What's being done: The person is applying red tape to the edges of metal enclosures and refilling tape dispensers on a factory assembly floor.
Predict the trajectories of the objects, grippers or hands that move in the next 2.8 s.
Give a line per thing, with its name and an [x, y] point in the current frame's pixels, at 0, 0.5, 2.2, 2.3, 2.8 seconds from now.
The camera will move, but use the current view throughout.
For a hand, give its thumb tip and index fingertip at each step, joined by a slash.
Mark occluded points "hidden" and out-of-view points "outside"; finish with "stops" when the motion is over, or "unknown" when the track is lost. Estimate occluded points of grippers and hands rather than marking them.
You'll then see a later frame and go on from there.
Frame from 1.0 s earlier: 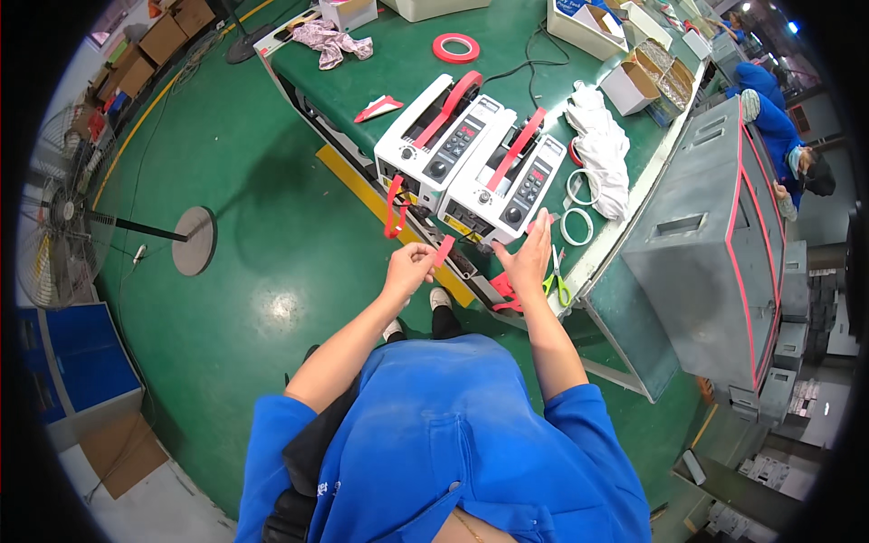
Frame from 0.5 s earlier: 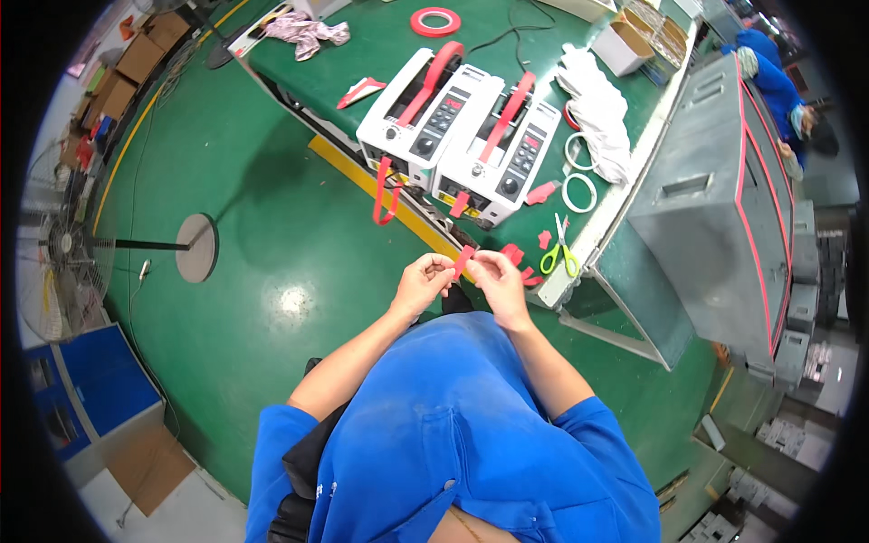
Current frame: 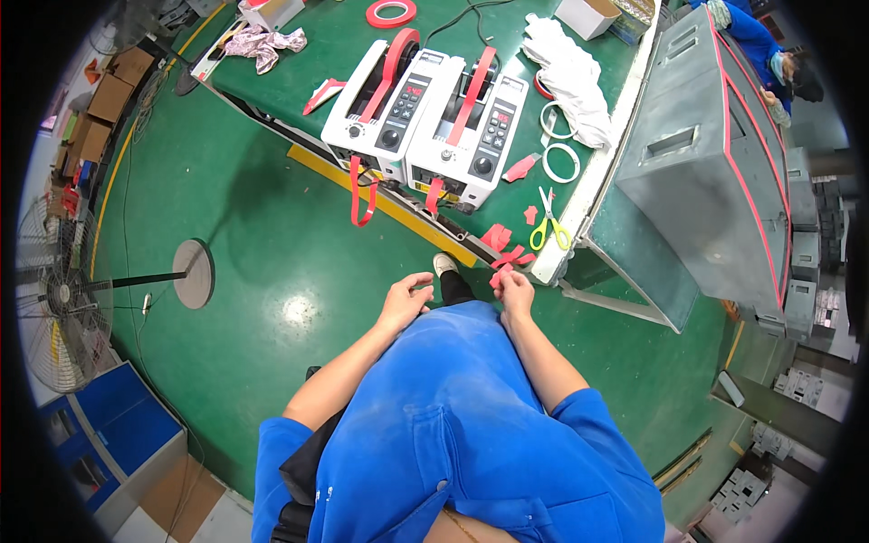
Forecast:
short strip of red tape: [500, 277] [503, 255] [514, 279] hidden hidden
left hand: [431, 289]/[431, 277] [418, 297]/[419, 286] [464, 391]/[459, 386] [453, 413]/[447, 408] [486, 452]/[480, 447]
right hand: [501, 270]/[501, 271] [516, 243]/[532, 243] [508, 416]/[498, 414] outside outside

